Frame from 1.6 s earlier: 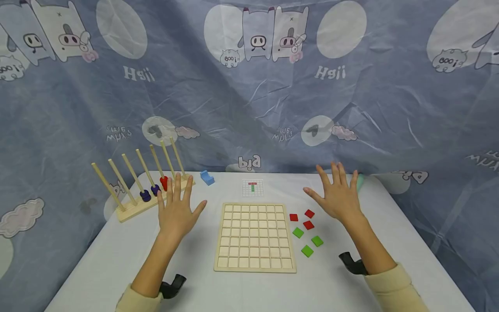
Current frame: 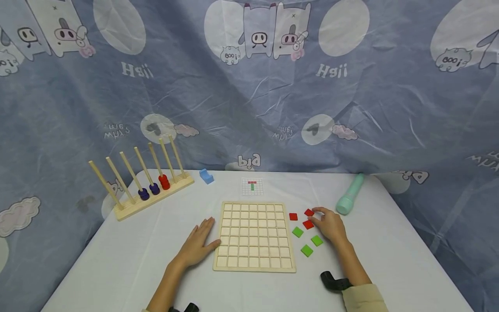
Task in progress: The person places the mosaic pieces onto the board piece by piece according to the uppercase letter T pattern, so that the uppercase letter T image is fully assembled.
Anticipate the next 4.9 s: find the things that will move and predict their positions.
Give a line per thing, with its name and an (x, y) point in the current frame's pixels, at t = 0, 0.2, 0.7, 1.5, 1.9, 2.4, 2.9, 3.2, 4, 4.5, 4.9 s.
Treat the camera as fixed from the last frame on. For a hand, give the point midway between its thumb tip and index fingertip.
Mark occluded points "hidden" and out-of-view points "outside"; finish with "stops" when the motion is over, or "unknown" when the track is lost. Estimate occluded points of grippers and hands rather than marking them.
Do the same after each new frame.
red square tile: (310, 212) (309, 212) (310, 213) (276, 219) (264, 215) stops
right hand: (317, 215) (317, 214) (318, 214) (282, 219) (271, 215) (268, 215) (268, 215) (268, 215) (288, 217) (302, 218) (302, 218)

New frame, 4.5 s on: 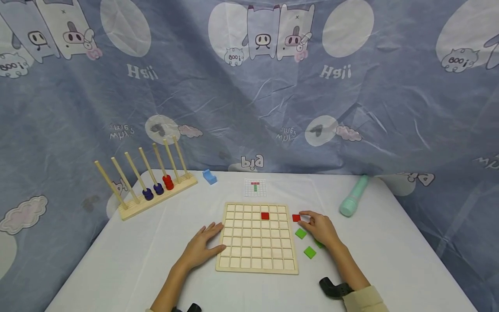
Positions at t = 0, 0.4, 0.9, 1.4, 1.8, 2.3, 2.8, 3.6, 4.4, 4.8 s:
red square tile: (296, 218) (296, 218) (298, 218) (290, 225) (269, 226) (257, 215) stops
right hand: (305, 219) (305, 220) (306, 220) (298, 227) (276, 227) (265, 216) (264, 216) (266, 216) (305, 222) (317, 224)

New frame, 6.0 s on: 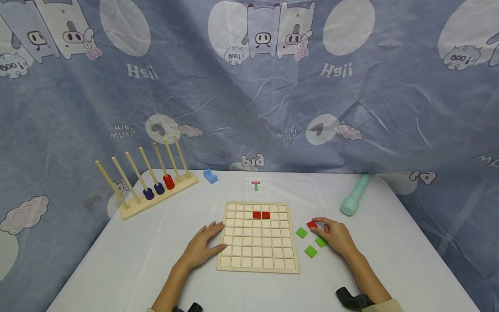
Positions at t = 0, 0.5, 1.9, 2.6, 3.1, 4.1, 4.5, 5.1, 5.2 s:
red square tile: (312, 224) (313, 226) (264, 225) (247, 214) stops
right hand: (318, 226) (320, 228) (271, 227) (254, 215) (255, 214) (274, 218) (300, 227) (308, 231) (308, 231)

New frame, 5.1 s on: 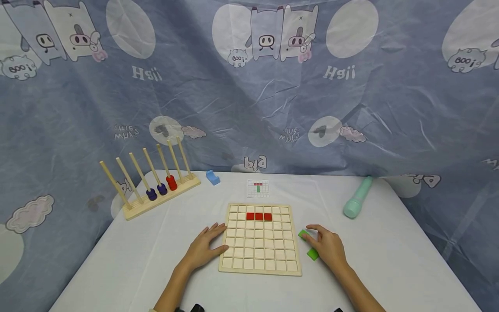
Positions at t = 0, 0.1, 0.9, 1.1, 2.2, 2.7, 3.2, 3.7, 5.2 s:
green square tile: (302, 234) (302, 234) (304, 235) (303, 232) (260, 224) stops
right hand: (310, 233) (311, 234) (310, 235) (309, 234) (265, 224) (264, 225) (264, 225) (264, 225) (325, 243)

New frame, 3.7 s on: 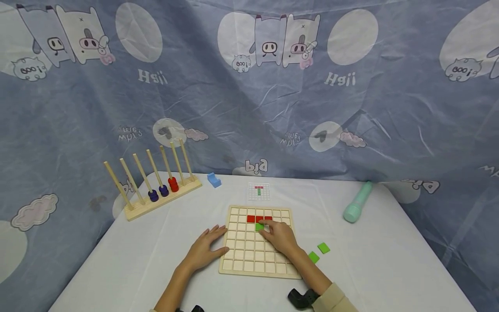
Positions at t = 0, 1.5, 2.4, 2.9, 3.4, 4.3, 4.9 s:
green square tile: hidden (324, 247) (326, 248) (325, 248) (322, 246) (266, 238) (260, 234)
right hand: (264, 227) (325, 246) (329, 250) (331, 250) (327, 247) (269, 239) (264, 236)

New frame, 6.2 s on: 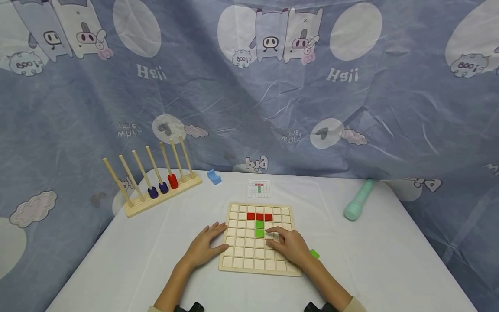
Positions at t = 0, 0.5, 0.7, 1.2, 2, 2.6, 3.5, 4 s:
green square tile: (315, 254) (315, 254) (315, 254) (315, 254) (313, 255) (315, 257) (267, 242) (259, 241)
right hand: (272, 238) (304, 248) (313, 252) (317, 254) (317, 257) (321, 259) (273, 244) (265, 243)

